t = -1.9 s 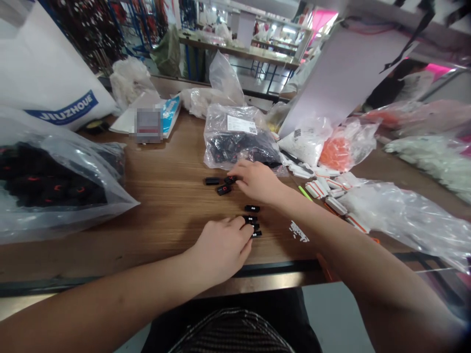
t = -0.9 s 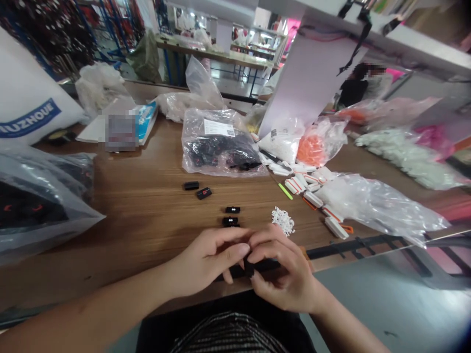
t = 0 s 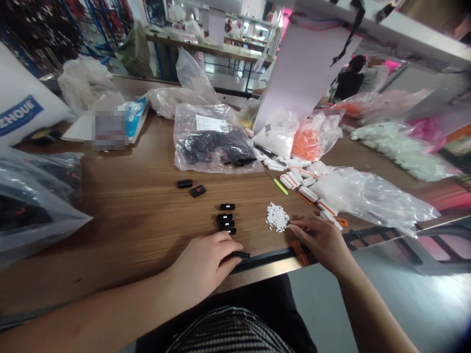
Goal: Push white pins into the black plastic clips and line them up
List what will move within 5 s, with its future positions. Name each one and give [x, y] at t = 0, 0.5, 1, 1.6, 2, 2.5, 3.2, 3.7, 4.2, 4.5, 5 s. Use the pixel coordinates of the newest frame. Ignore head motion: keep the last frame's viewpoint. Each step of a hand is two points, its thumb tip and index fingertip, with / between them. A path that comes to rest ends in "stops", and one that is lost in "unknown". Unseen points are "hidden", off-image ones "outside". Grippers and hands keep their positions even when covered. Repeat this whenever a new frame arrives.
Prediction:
left hand: [238, 259]/[244, 253] [236, 257]/[239, 255] [234, 258]/[237, 259] stops
right hand: [292, 226]/[289, 226] [272, 239]/[272, 242] [245, 254]/[245, 260] [244, 261]/[237, 261] [286, 205]/[285, 209] [290, 206]/[292, 211] [293, 208]/[291, 208] [272, 225]/[272, 230] [241, 252]/[242, 261] [242, 257]/[235, 259] [246, 261]/[235, 260]

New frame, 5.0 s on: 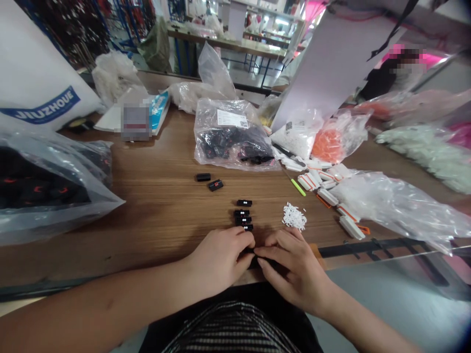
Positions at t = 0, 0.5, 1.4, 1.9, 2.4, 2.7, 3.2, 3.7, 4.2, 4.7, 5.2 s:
black plastic clip: [250, 251] [225, 197] [231, 205] stops
black plastic clip: [215, 185] [215, 185] [212, 188] [224, 242] [231, 245] [228, 250] [223, 247] [224, 245] [225, 248] [260, 254] [259, 253]
left hand: [250, 254]/[252, 256] [221, 201]/[222, 201] [215, 191]/[215, 189] [221, 239]/[226, 243] [227, 239]/[233, 241] [234, 256]/[234, 235] [225, 260]/[232, 238] [226, 258]/[232, 237] [224, 258]/[229, 242] [259, 263]/[261, 255] [256, 262]/[260, 253]
right hand: [264, 257]/[253, 256] [296, 236]/[289, 231] [311, 224]/[307, 218] [311, 209]/[303, 207] [308, 209]/[303, 212] [307, 210]/[304, 213] [306, 213]/[304, 212] stops

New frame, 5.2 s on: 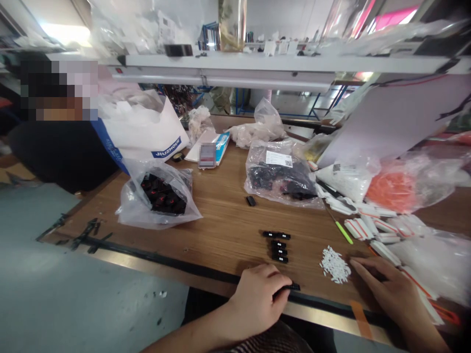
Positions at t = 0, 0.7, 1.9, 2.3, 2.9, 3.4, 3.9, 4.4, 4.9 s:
right hand: [353, 266]/[352, 264] [329, 270]/[325, 268] [297, 291]/[286, 285] [296, 294]/[287, 289] [344, 255]/[337, 254] [354, 258]/[350, 260] [344, 261]/[345, 265] [296, 285]/[297, 293] [300, 287]/[290, 282]

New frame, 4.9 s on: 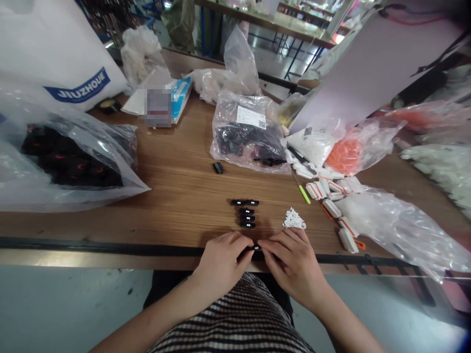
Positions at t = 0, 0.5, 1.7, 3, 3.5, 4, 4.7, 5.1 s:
black plastic clip: [253, 248] [242, 242] [231, 205] stops
black plastic clip: [218, 168] [218, 168] [218, 172] [246, 245] [256, 244] stops
left hand: [249, 251]/[251, 249] [234, 244]/[238, 242] [215, 174]/[220, 174] [243, 250]/[248, 242] [253, 250]/[257, 242] [254, 250]/[257, 243] [255, 250]/[257, 243] [252, 250]/[254, 249]
right hand: [265, 249]/[256, 246] [272, 246]/[268, 245] [272, 245]/[269, 246] [310, 225]/[306, 226] [314, 226]/[310, 230] [320, 231]/[315, 232] [316, 234]/[311, 233] [305, 238]/[302, 240]

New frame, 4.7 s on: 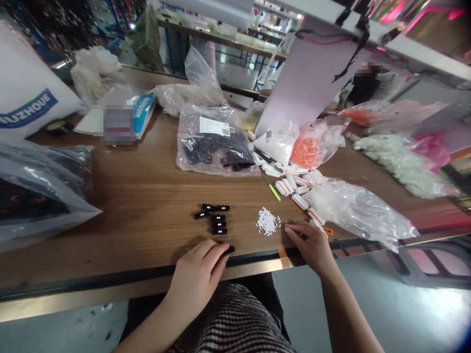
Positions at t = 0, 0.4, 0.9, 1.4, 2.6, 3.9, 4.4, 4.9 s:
black plastic clip: [229, 250] [229, 251] [226, 253] [227, 254] [228, 252] [225, 255] [225, 256] [217, 249]
left hand: [227, 256]/[230, 248] [225, 256]/[227, 254] [223, 257]/[227, 255] [223, 258]/[227, 256] [224, 256]/[227, 255] [222, 258]/[225, 257] [221, 258]/[225, 255] [210, 252]/[215, 249]
right hand: [287, 228]/[284, 228] [275, 234]/[274, 237] [235, 252]/[233, 257] [235, 255]/[228, 254] [282, 215]/[280, 215] [230, 253]/[227, 259] [232, 258]/[225, 261] [242, 256]/[233, 251]

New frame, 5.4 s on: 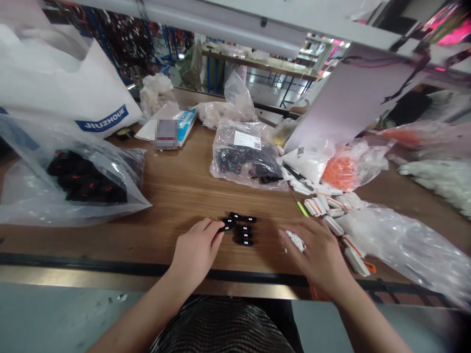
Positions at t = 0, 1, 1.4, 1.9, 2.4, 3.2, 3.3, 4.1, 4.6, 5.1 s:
handful of black plastic clips: hidden [260, 165] [259, 167] [264, 184] [274, 200] stops
black plastic clip: hidden hidden hidden hidden [280, 210] [282, 213] [283, 214] [284, 248] [270, 285] [262, 281]
left hand: [218, 233]/[223, 228] [214, 179]/[214, 181] [216, 182]/[216, 183] [216, 183]/[217, 185] [217, 183]/[217, 186] [216, 183]/[217, 185] [215, 182]/[215, 183] [217, 189]/[215, 188] [254, 285]/[261, 275] [250, 281]/[255, 274]
right hand: [284, 232]/[278, 229] [251, 168]/[267, 157] [253, 167]/[262, 165] [258, 184]/[256, 179] [288, 194]/[281, 190] [281, 217]/[275, 209] [280, 218]/[275, 212] [276, 250]/[276, 242] [261, 283]/[265, 276] [258, 284]/[255, 275]

